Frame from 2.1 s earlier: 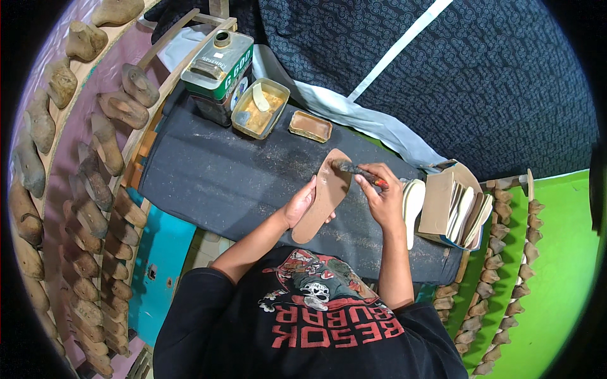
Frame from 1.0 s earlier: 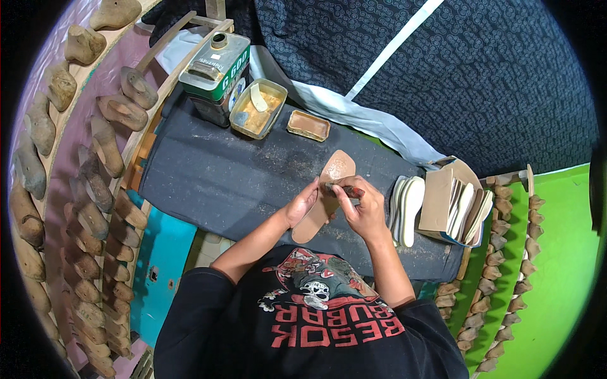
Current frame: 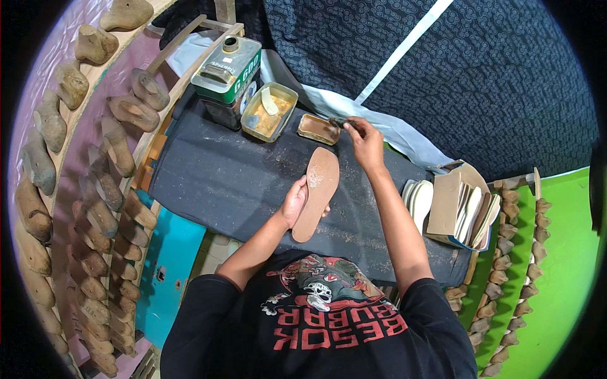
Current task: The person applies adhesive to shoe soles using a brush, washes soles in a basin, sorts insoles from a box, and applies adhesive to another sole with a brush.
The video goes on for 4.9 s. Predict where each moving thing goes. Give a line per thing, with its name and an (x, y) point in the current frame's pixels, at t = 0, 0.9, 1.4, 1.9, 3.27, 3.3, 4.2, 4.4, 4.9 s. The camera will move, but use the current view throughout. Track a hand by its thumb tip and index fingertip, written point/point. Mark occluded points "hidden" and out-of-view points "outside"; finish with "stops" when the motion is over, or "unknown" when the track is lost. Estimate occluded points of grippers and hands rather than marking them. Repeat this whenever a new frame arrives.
tan shoe sole: (318, 194) (325, 182) (335, 184) (336, 185) (339, 192) (338, 191) (334, 184) (341, 191) (340, 193)
glue brush with red-orange handle: (347, 125) (372, 152) (367, 189) (358, 205) (377, 172) (371, 173) (376, 181) (387, 158) (373, 161)
left hand: (303, 176)/(328, 183) (309, 163)/(334, 170) (319, 165)/(346, 172) (318, 166)/(345, 171) (324, 174)/(350, 183) (323, 173)/(348, 181) (317, 167)/(343, 175) (324, 173)/(351, 186) (326, 176)/(351, 186)
right hand: (349, 125)/(352, 122) (379, 152)/(378, 148) (368, 197)/(369, 188) (357, 206)/(361, 198) (374, 176)/(378, 166) (371, 183)/(374, 174) (377, 182)/(381, 177) (383, 165)/(389, 158) (367, 171)/(370, 161)

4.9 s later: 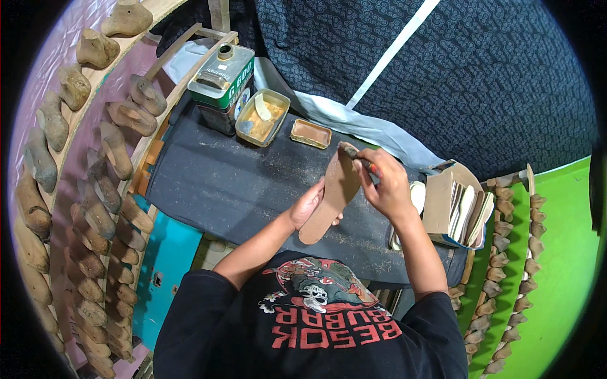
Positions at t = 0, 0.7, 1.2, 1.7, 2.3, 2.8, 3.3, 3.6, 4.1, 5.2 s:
tan shoe sole: (333, 194) (326, 192) (291, 175) (299, 175) (314, 172) (316, 180) (316, 176) (321, 176) (322, 177) (289, 170)
glue brush with red-orange handle: (362, 160) (348, 156) (333, 130) (331, 130) (341, 164) (334, 178) (337, 193) (337, 189) (341, 189) (346, 136)
left hand: (319, 178)/(344, 187) (314, 178)/(337, 184) (274, 164)/(299, 164) (282, 165)/(306, 165) (301, 157)/(324, 157) (305, 164)/(329, 163) (303, 160)/(328, 155) (306, 161)/(330, 157) (306, 162)/(329, 156) (271, 157)/(295, 146)
right hand: (357, 170)/(359, 160) (342, 163)/(344, 155) (334, 129)/(336, 124) (333, 132)/(333, 125) (343, 164)/(342, 157) (336, 186)/(334, 175) (339, 199)/(337, 187) (338, 198)/(337, 186) (342, 199)/(340, 187) (349, 138)/(349, 132)

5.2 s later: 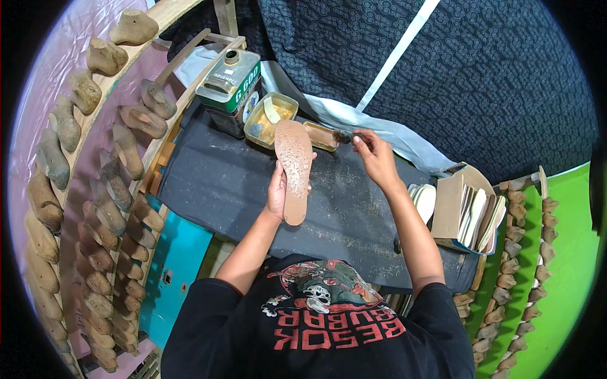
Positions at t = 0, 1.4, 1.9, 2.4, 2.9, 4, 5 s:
tan shoe sole: (296, 172) (314, 156) (314, 157) (317, 159) (323, 159) (324, 161) (328, 160)
glue brush with red-orange handle: (353, 138) (339, 217) (343, 219) (340, 222) (335, 227) (332, 233) (328, 223)
left hand: (278, 160)/(302, 148) (292, 141)/(323, 134) (291, 143)/(323, 137) (297, 146)/(325, 143) (304, 145)/(331, 142) (303, 147)/(333, 141) (308, 145)/(339, 147)
right hand: (356, 141)/(356, 134) (343, 218)/(339, 207) (346, 223)/(342, 210) (346, 226)/(341, 213) (340, 231)/(335, 217) (339, 237)/(333, 221) (337, 224)/(337, 217)

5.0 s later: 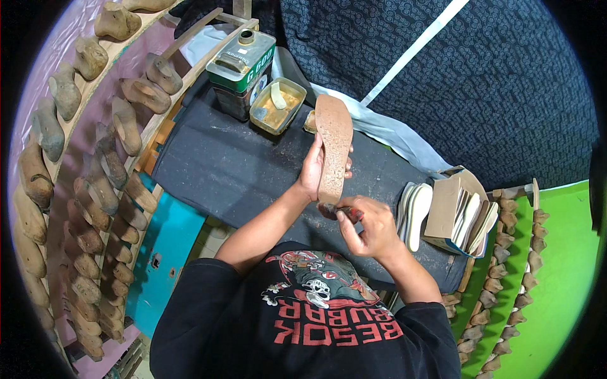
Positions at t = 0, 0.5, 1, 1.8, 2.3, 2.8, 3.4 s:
tan shoe sole: (335, 150) (340, 150) (336, 150) (330, 152) (290, 174) (271, 204) (305, 223)
glue brush with red-orange handle: (341, 210) (352, 193) (353, 194) (363, 176) (364, 135) (348, 134) (344, 134)
left hand: (316, 132)/(346, 137) (321, 135)/(352, 141) (318, 133)/(349, 139) (308, 137)/(339, 138) (272, 163)/(301, 160) (251, 198)/(279, 190) (286, 213)/(317, 212)
right hand: (344, 213)/(345, 206) (351, 192)/(360, 183) (356, 191)/(363, 183) (363, 174)/(369, 169) (378, 129)/(373, 130) (353, 127)/(348, 131) (366, 159)/(361, 157)

